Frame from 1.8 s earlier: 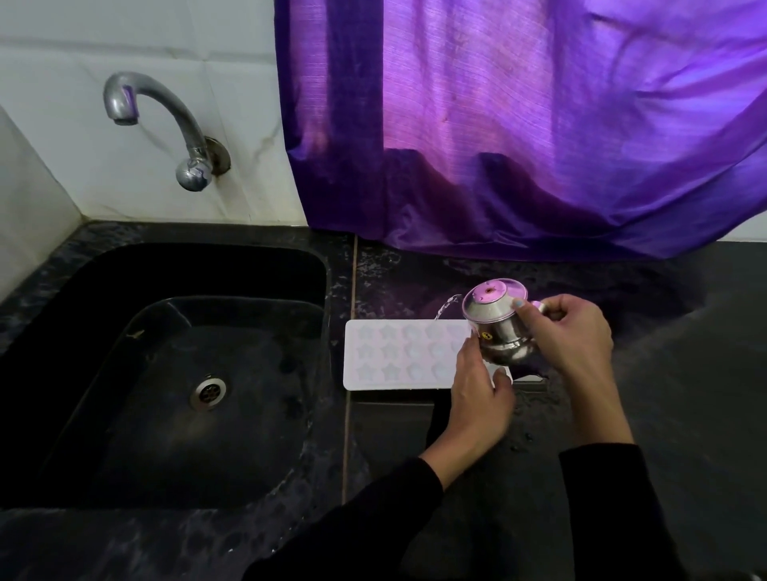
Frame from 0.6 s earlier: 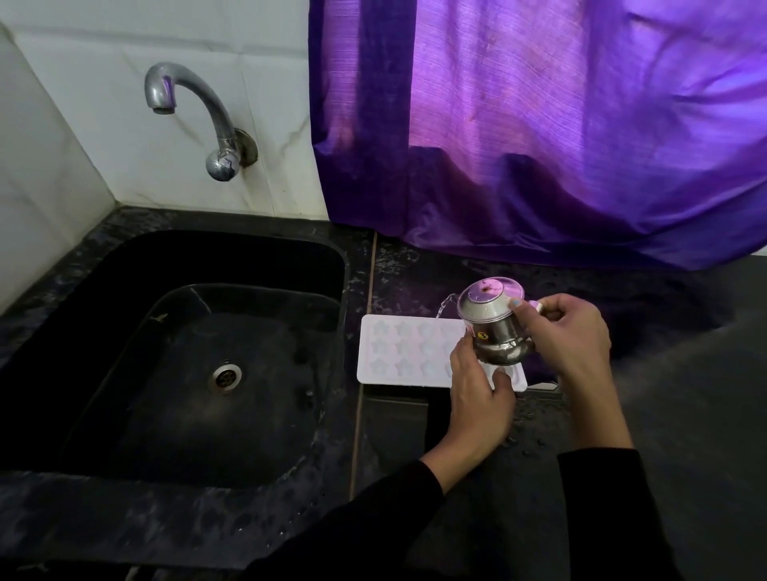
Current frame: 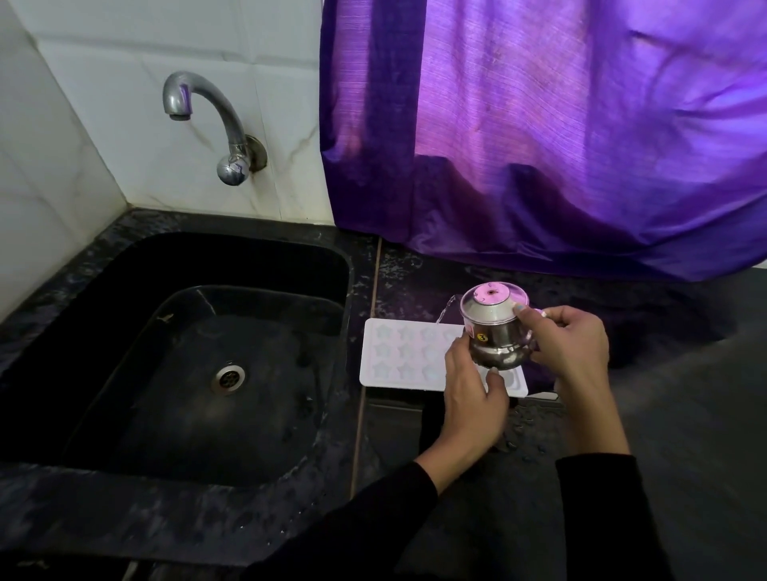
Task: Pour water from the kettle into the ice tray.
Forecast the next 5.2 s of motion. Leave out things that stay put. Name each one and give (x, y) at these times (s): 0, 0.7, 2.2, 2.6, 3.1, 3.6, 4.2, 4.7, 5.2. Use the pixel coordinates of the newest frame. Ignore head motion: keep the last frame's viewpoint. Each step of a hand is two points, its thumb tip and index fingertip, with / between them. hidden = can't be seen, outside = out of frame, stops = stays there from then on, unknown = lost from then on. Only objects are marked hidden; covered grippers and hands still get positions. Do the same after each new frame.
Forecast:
small steel kettle: (497, 325) (466, 323) (441, 320) (442, 323) (488, 325) (565, 363) (569, 371) (576, 372) (558, 361)
left hand: (493, 375)/(477, 330) (471, 373)/(447, 329) (457, 368)/(429, 326) (456, 370)/(429, 330) (490, 373)/(456, 325) (564, 420)/(538, 365) (571, 429)/(548, 376) (575, 432)/(547, 375) (565, 425)/(536, 366)
right hand: (513, 303)/(524, 324) (479, 296)/(490, 313) (449, 293)/(463, 308) (452, 294)/(465, 311) (508, 312)/(517, 328) (589, 339)/(595, 359) (587, 342)/(597, 361) (594, 347)/(602, 370) (574, 333)/(586, 354)

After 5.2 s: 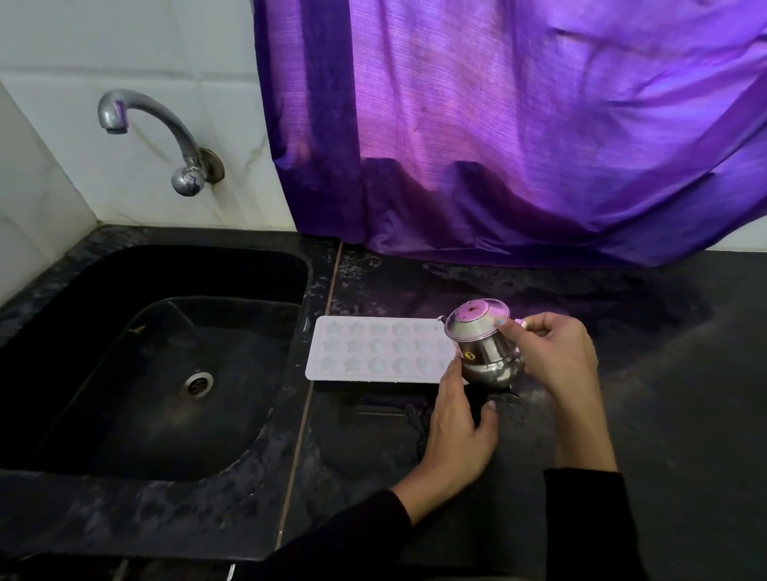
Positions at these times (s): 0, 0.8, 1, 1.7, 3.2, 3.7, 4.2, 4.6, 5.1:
small steel kettle: (484, 343) (475, 347) (475, 346) (458, 337) (437, 326) (429, 332) (431, 334) (434, 326) (413, 323)
left hand: (492, 404)/(467, 349) (480, 404)/(466, 353) (477, 403)/(466, 351) (471, 393)/(449, 342) (455, 384)/(419, 335) (452, 386)/(418, 341) (451, 388)/(416, 344) (449, 382)/(412, 336) (438, 378)/(399, 337)
right hand: (496, 314)/(509, 334) (484, 314)/(500, 334) (486, 314)/(500, 332) (468, 306)/(483, 323) (451, 303)/(463, 316) (436, 305)/(453, 318) (435, 308)/(451, 321) (444, 306)/(458, 316) (421, 300)/(433, 308)

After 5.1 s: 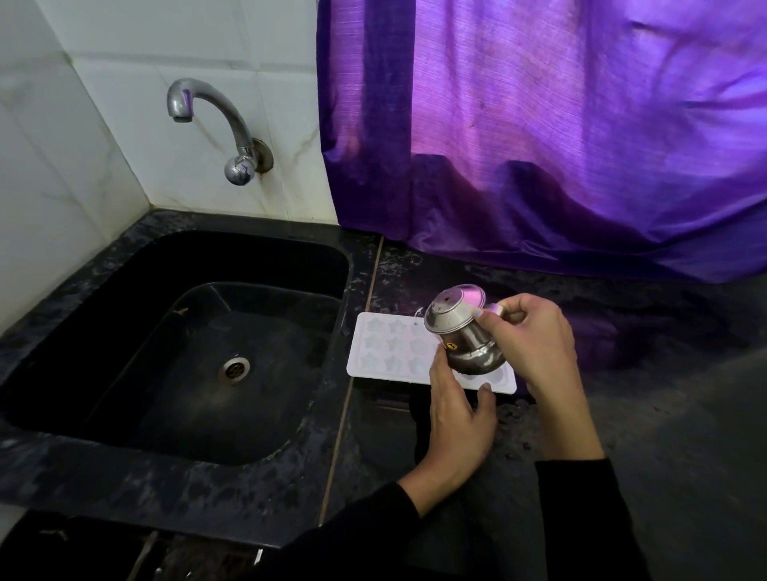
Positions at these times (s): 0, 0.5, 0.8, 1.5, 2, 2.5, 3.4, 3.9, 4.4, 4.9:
small steel kettle: (464, 328) (458, 327) (455, 328) (446, 319) (426, 322) (424, 322) (508, 343) (558, 377) (564, 381) (564, 371)
left hand: (486, 386)/(446, 340) (484, 383)/(445, 339) (483, 383)/(443, 340) (466, 372)/(422, 330) (460, 371)/(420, 335) (458, 369)/(417, 335) (507, 401)/(478, 352) (550, 429)/(541, 385) (561, 436)/(547, 391) (558, 432)/(534, 379)
right hand: (475, 305)/(487, 314) (467, 304)/(482, 315) (462, 304)/(478, 313) (457, 300)/(469, 310) (432, 300)/(443, 306) (428, 301)/(441, 306) (523, 323)/(532, 328) (574, 350)/(591, 363) (579, 355)/(595, 363) (586, 354)/(599, 364)

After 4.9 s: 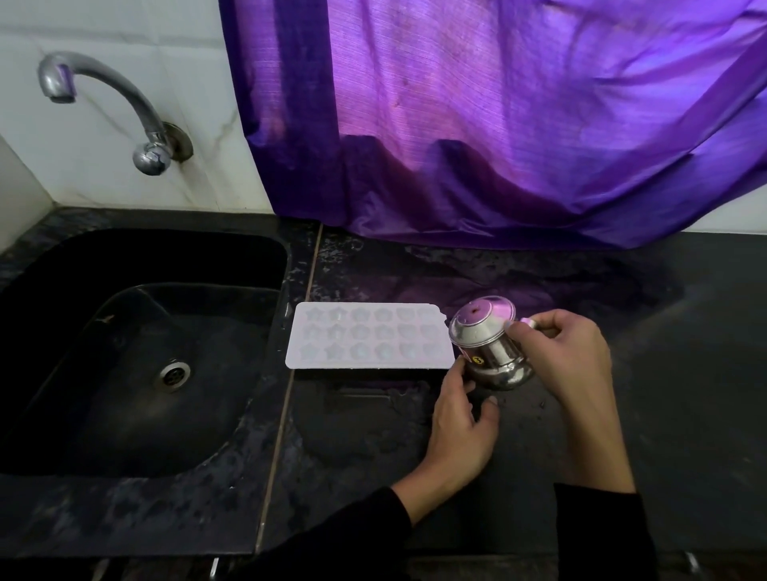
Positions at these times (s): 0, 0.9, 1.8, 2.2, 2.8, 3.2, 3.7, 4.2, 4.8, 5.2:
small steel kettle: (491, 341) (470, 339) (444, 332) (438, 335) (440, 331) (423, 331) (413, 330) (416, 327) (392, 328) (387, 328)
left hand: (490, 399)/(468, 352) (475, 394)/(454, 351) (458, 390)/(430, 343) (456, 392)/(424, 347) (454, 389)/(416, 342) (443, 390)/(408, 344) (436, 388)/(405, 343) (436, 385)/(400, 338) (430, 384)/(383, 340) (425, 381)/(380, 338)
right hand: (508, 322)/(520, 331) (477, 313)/(492, 324) (451, 308)/(470, 321) (442, 309)/(461, 321) (447, 307)/(464, 318) (427, 305)/(446, 316) (415, 306)/(433, 311) (420, 304)/(436, 312) (394, 304)/(411, 311) (388, 303)/(405, 308)

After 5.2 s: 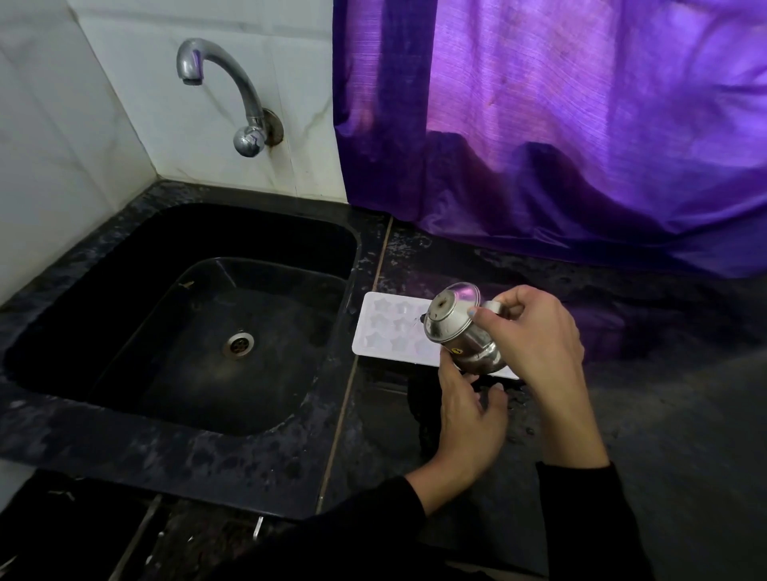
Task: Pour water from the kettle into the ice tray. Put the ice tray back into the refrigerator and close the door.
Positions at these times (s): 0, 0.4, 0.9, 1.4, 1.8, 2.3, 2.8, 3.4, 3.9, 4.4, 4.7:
small steel kettle: (463, 328) (467, 327) (447, 322) (435, 321) (435, 320) (456, 307) (462, 280) (458, 237) stops
left hand: (494, 387)/(451, 337) (492, 388)/(450, 336) (473, 380)/(434, 333) (468, 376)/(429, 331) (467, 375)/(429, 330) (435, 344)/(427, 312) (437, 286)/(429, 258) (445, 234)/(434, 220) (443, 231)/(429, 219) (377, 263)/(375, 257) (370, 300)/(355, 294)
right hand: (471, 304)/(487, 310) (475, 302)/(492, 313) (458, 297)/(473, 307) (440, 295)/(456, 299) (441, 294)/(457, 301) (483, 297)/(494, 303) (490, 275)/(499, 274) (482, 231)/(486, 226) (477, 228)/(482, 225) (530, 292)/(534, 293) (526, 318)/(525, 327)

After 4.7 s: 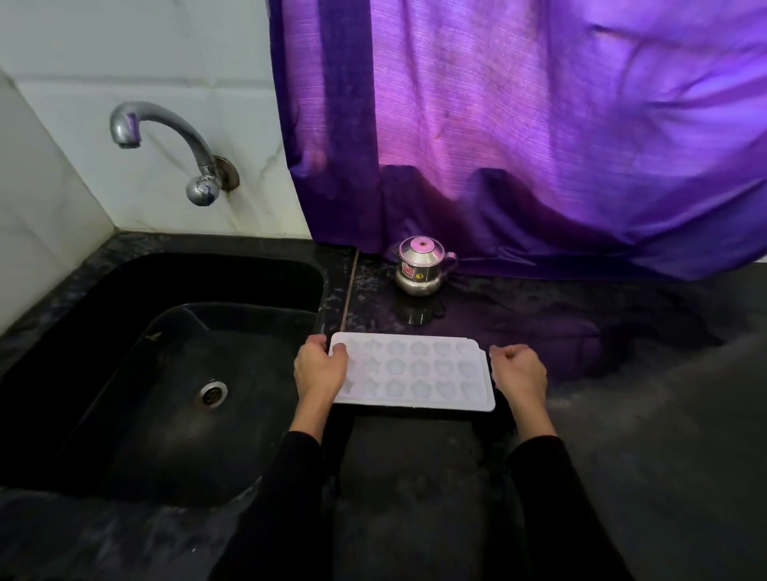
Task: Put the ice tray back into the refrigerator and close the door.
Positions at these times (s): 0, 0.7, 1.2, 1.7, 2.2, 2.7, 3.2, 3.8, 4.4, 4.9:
white ice tray: (409, 371) (404, 373) (309, 383) (21, 524) outside hidden hidden hidden hidden hidden
left hand: (337, 343)/(322, 337) (322, 372)/(336, 364) (212, 401)/(222, 382) outside outside unknown
right hand: (496, 345)/(497, 353) (481, 362)/(478, 362) (389, 345)/(390, 342) (163, 415)/(171, 407) outside outside unknown

